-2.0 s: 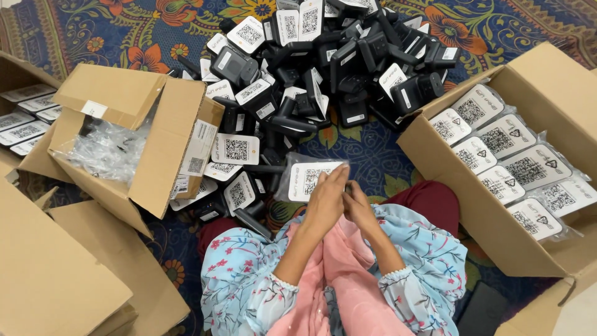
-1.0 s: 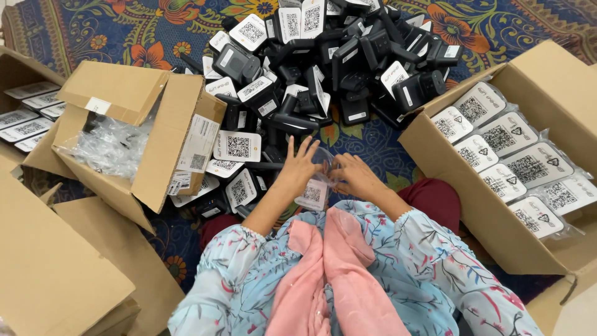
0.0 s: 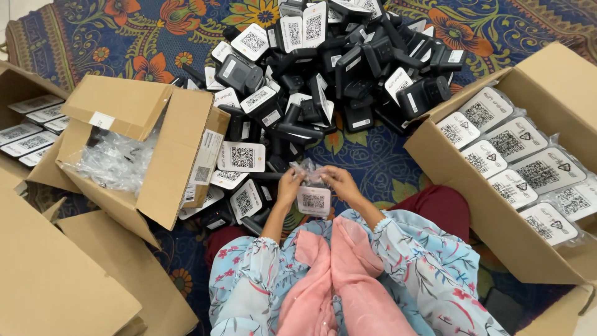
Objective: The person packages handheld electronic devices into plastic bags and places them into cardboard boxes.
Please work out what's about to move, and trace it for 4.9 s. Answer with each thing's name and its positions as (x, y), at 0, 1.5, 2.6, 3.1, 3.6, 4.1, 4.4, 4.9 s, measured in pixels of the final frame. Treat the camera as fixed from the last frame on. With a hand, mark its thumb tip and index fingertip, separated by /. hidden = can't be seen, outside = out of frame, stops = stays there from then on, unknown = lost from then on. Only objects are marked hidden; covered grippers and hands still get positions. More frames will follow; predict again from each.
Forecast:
QR-code device in clear plastic bag: (313, 196) (364, 159) (550, 215) (556, 213) (564, 208) (548, 205) stops
left hand: (305, 172)/(306, 172) (353, 174)/(344, 162) (525, 202)/(561, 183) (509, 202)/(546, 190) (503, 218)/(534, 210) (402, 167)/(409, 144) (286, 148)/(283, 125) outside
right hand: (322, 176)/(317, 173) (373, 173)/(375, 161) (557, 226)/outside (562, 212)/outside (562, 209)/outside (434, 177)/(449, 160) (310, 173)/(312, 157) (33, 319)/(11, 305)

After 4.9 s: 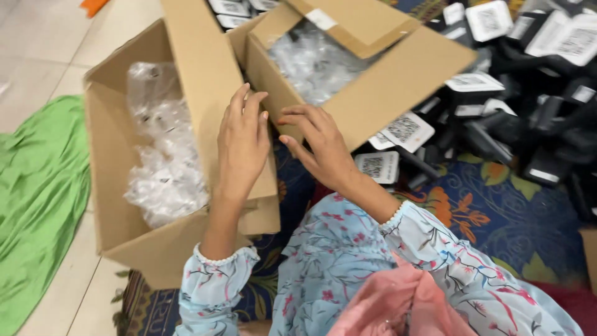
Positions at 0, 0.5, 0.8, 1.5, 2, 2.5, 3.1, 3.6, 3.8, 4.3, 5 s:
clear plastic bag: hidden hidden (168, 147) (334, 128) (462, 185) (461, 192) (456, 177) (453, 202) (472, 211) (486, 227) (475, 231)
open cardboard box of plastic bags: (173, 149) (155, 145) (161, 143) (205, 130) stops
left hand: (263, 114)/(261, 95) (197, 168)/(193, 155) (164, 125)/(161, 119) (353, 122)/(357, 109) (446, 143)/(441, 150) (450, 140)/(442, 143) (440, 133)/(455, 134) (432, 147)/(436, 133) (439, 169)/(459, 150) (479, 207)/(503, 202) (491, 229)/(501, 224)
right hand: (284, 140)/(283, 121) (190, 161)/(193, 159) (197, 160)/(199, 157) (326, 163)/(353, 118) (482, 200)/(481, 205) (491, 212)/(490, 211) (472, 223)/(503, 193) (499, 215)/(489, 222) (514, 221)/(498, 221) (513, 215)/(501, 217) outside

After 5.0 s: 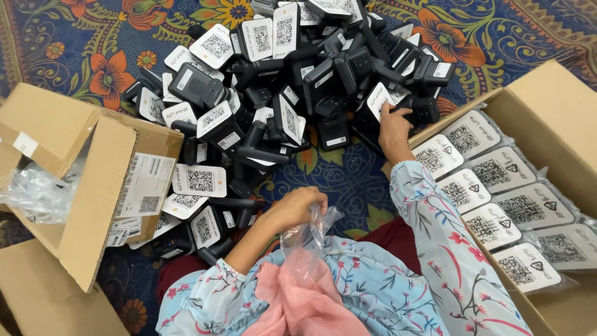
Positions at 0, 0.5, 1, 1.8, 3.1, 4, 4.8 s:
black device with white QR-code face: (418, 111) (416, 112) (400, 120) (305, 251) (300, 243) (291, 221) (292, 231)
clear plastic bag: (308, 233) (302, 228) (287, 223) (271, 238) (302, 240) (297, 202) (294, 219)
left hand: (317, 221)/(320, 212) (309, 201)/(305, 195) (301, 190)/(294, 187) (295, 198)/(299, 202) (284, 211)/(286, 193) (265, 199)/(251, 175) (291, 200)/(287, 196)
right hand: (389, 129)/(394, 104) (390, 123)/(399, 120) (421, 130)/(426, 113) (337, 255)/(340, 238) (302, 229)/(298, 222) (322, 212)/(342, 190) (295, 205)/(293, 188)

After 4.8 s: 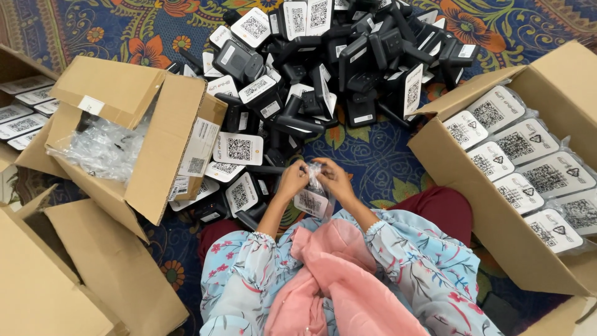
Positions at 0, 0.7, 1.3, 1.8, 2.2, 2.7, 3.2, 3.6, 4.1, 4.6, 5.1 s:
black device with white QR-code face: (312, 199) (324, 196) (430, 151) (474, 127) (452, 134) (458, 125) stops
clear plastic bag: (313, 189) (324, 195) (428, 146) (472, 125) (452, 133) (458, 125) stops
clear plastic bag: hidden hidden hidden hidden hidden hidden hidden hidden hidden (36, 260) (92, 212)
open cardboard box of plastic bags: (37, 285) (37, 285) (37, 285) (37, 285) (37, 285) (37, 285) (37, 285) outside (59, 310) (81, 291) (77, 276)
left hand: (310, 174)/(305, 171) (325, 188)/(313, 180) (403, 161)/(400, 143) (444, 131)/(450, 111) (436, 139)/(440, 121) (336, 125)/(336, 95) outside outside (26, 267)/(41, 240) (86, 253)/(89, 248) (58, 219)/(61, 220)
right hand: (315, 175)/(314, 160) (333, 176)/(331, 179) (427, 166)/(436, 148) (452, 143)/(495, 115) (433, 154)/(454, 133) (341, 123)/(350, 99) outside outside (98, 298)/(100, 293) (118, 283)/(125, 269) (154, 241)/(154, 236)

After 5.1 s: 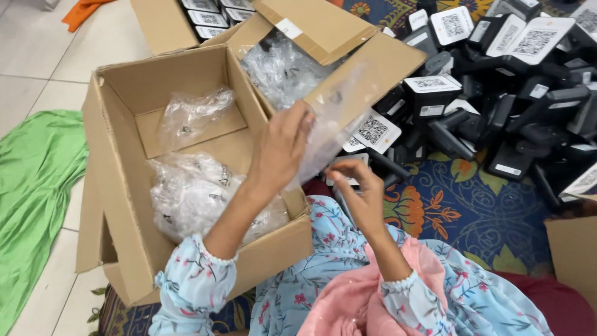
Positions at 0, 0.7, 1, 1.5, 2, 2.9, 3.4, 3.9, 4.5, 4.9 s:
black device with white QR-code face: outside outside outside outside outside outside (588, 192) (564, 252) (475, 256) (477, 255)
clear plastic bag: (328, 126) (465, 212) (464, 218) (469, 227) (482, 232) (497, 237) (491, 228) (469, 228) (443, 204) (436, 214)
left hand: (308, 117)/(305, 118) (458, 200)/(467, 192) (463, 206)/(462, 201) (464, 202)/(448, 204) (521, 232)/(510, 212) (474, 219)/(489, 217) (494, 219)/(493, 206) (461, 225)/(490, 213) (463, 223)/(499, 209) (448, 256)/(488, 240)
right hand: (334, 174)/(334, 170) (545, 247)/(545, 231) (518, 248)/(542, 236) (499, 254)/(496, 249) (513, 251)/(502, 222) (578, 214)/(548, 210) (574, 207)/(562, 205) (541, 286)/(534, 267) (497, 277)/(490, 261) (488, 272)/(481, 267)

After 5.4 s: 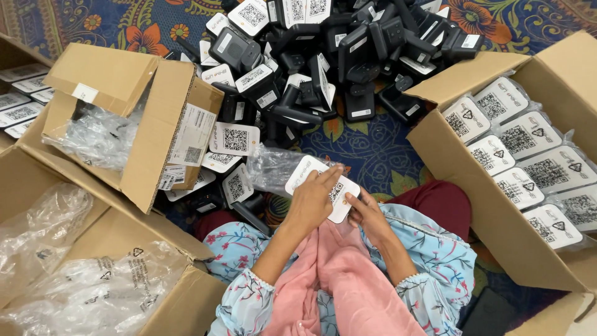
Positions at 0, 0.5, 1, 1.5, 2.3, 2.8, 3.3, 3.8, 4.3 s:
black device with white QR-code face: (323, 189) (312, 174) (336, 166) (316, 173) (319, 198) (321, 197) (323, 202) (325, 204) (339, 175)
clear plastic bag: (280, 170) (291, 158) (321, 145) (317, 176) (320, 178) (320, 175) (325, 189) (327, 198) (339, 173)
left hand: (326, 198)/(341, 169) (332, 206)/(348, 183) (346, 209)/(356, 193) (367, 220)/(379, 208) (299, 175)/(312, 162) (299, 179)/(286, 154) (321, 174)/(321, 168) (333, 192)/(330, 178) (329, 168)/(322, 167)
right hand: (347, 194)/(343, 187) (344, 189)/(338, 181) (357, 193)/(353, 189) (334, 181)/(332, 178) (339, 182)/(328, 169) (340, 188)/(359, 158) (330, 180)/(331, 164) (332, 180)/(328, 174) (366, 170)/(364, 171)

